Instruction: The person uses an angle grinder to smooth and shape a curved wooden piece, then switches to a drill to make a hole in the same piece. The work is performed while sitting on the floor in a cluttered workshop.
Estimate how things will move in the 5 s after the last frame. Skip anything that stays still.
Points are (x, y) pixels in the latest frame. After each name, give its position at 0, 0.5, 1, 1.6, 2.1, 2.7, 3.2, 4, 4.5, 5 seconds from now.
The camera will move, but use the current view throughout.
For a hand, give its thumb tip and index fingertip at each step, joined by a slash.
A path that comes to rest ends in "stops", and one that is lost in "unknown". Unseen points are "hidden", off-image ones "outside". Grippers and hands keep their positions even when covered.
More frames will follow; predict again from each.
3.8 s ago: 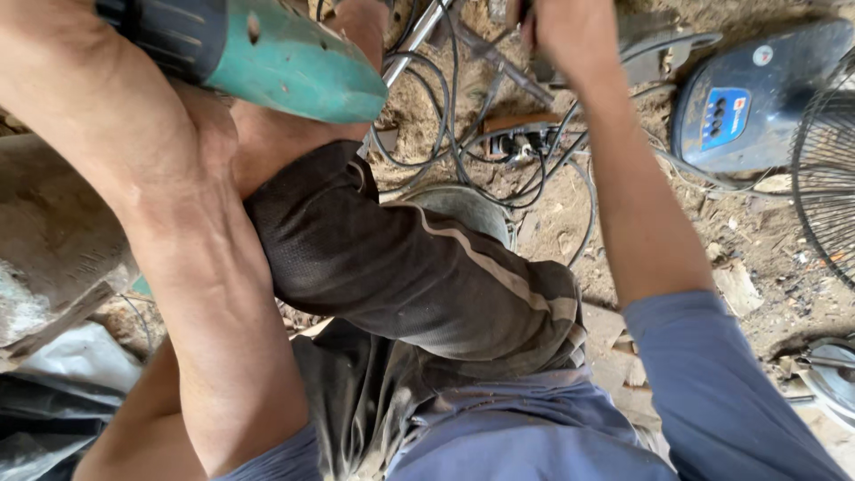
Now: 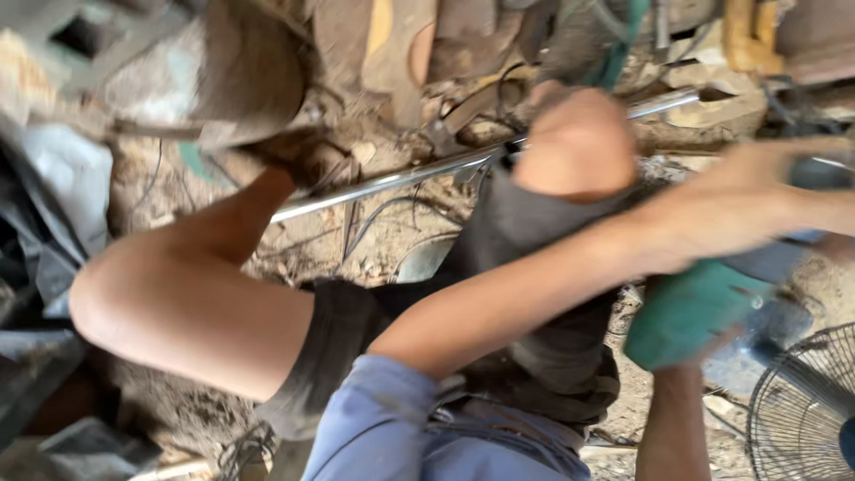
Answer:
teal corded electric drill: (715, 297) hidden hidden (563, 241) (541, 235) (566, 229) (547, 246) (605, 210) (738, 166) (743, 162)
short brass-colored drill bit: hidden hidden hidden (521, 61) (480, 75) (465, 104) (490, 90) hidden hidden hidden
left hand: outside (559, 177)/(581, 160) (486, 166)/(489, 163) (587, 101)/(569, 97) (544, 111)/(523, 114) (514, 106)/(500, 118) (544, 132)/(535, 122) (526, 18)/(561, 54) outside outside

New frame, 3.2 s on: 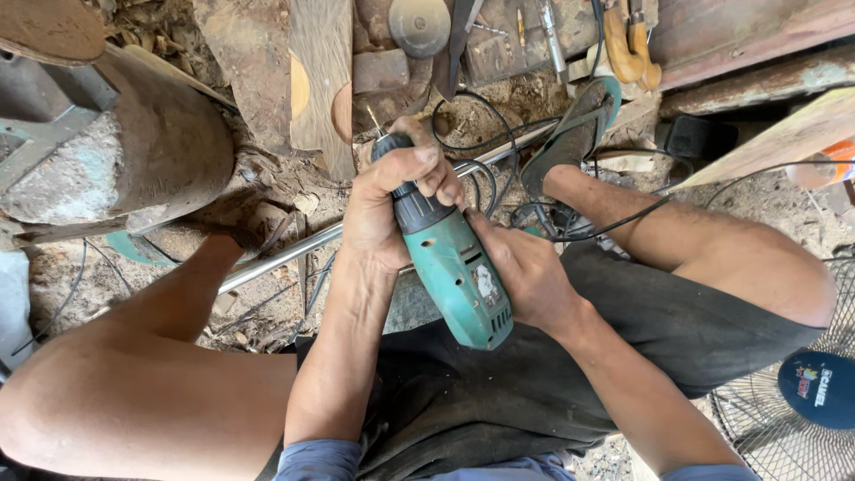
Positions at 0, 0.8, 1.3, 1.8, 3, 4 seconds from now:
teal corded electric drill: (448, 257) (497, 217) (602, 167) (607, 163) (548, 199) (366, 345)
long silver twist drill bit: (490, 29) (490, 29) (490, 29) (490, 29) outside (150, 184)
left hand: (425, 157)/(418, 147) (404, 51)/(440, 82) outside outside outside (115, 248)/(117, 199)
right hand: (467, 269)/(476, 209) (513, 265)/(528, 180) (571, 197)/(573, 181) (576, 183)/(585, 162) (544, 236)/(595, 166) (386, 345)/(385, 318)

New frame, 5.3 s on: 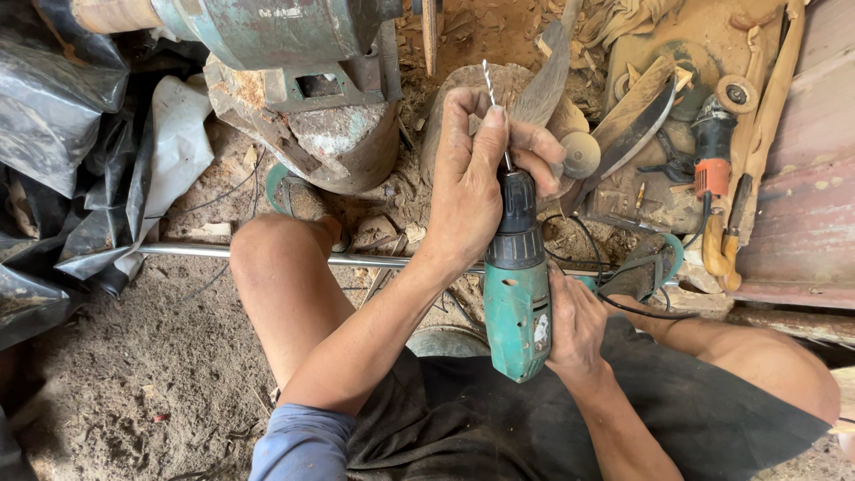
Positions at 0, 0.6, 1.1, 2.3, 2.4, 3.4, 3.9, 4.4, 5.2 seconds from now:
teal corded electric drill: (517, 291) (518, 283) (515, 282) (464, 351) (461, 354) (496, 293) (577, 168) (716, 132) (570, 176)
curved wooden piece: (545, 80) (545, 80) (545, 80) (545, 80) (545, 80) (545, 80) (545, 80) (537, 111) (288, 99)
long silver twist drill bit: (496, 107) (502, 101) (497, 95) hidden hidden hidden (531, 79) hidden hidden
left hand: (492, 110)/(502, 113) (503, 120)/(510, 123) (500, 122)/(506, 117) (509, 313)/(509, 311) (514, 317)/(515, 310) (529, 254)/(526, 240) (599, 91)/(526, 61) (525, 176)/(476, 156) (233, 134)/(218, 102)
right hand: (508, 306)/(558, 264) (516, 298)/(556, 261) (527, 290)/(545, 259) (502, 270)/(486, 247) (497, 280)/(486, 264) (557, 233)/(504, 199) (542, 213)/(553, 196) (632, 172)/(671, 148) (521, 226)/(534, 203)

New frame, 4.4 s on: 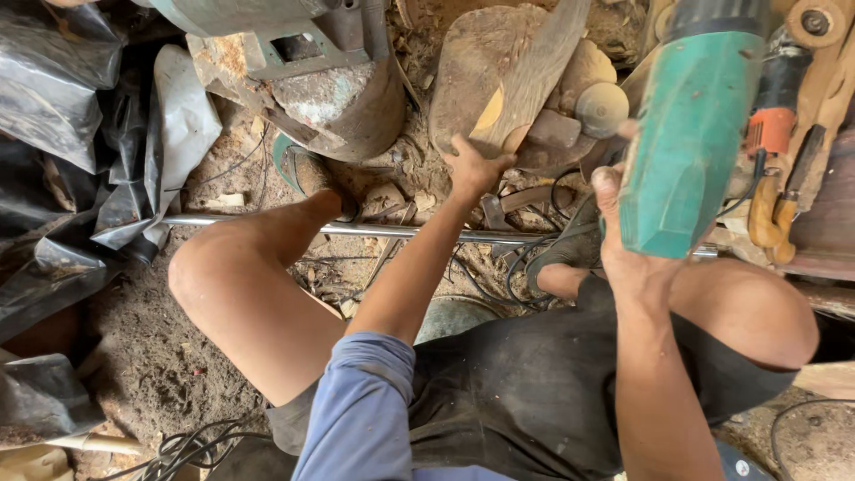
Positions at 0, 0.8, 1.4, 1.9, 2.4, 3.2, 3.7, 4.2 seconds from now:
teal corded electric drill: (695, 120) (506, 179) (343, 250) (356, 260) (355, 270) (331, 274) (349, 266) (337, 273)
curved wooden piece: (532, 77) (166, 134) (183, 115) (164, 114) (170, 134) (177, 144) (182, 147) (186, 148)
long silver twist drill bit: hidden hidden (175, 142) (210, 149) (207, 151) (184, 159) (204, 149) (197, 156)
left hand: (509, 156)/(456, 133) (119, 135)/(110, 96) (151, 138)/(157, 125) (90, 140)/(124, 121) (109, 136)/(136, 122) (123, 130)/(159, 126) (126, 130)/(161, 126) (132, 132)/(168, 134)
right hand: (594, 167)/(640, 139) (458, 232)/(471, 207) (351, 298)/(347, 282) (359, 298)/(354, 281) (359, 309)/(359, 275) (354, 374)/(342, 267) (373, 336)/(361, 250) (366, 364)/(341, 260)

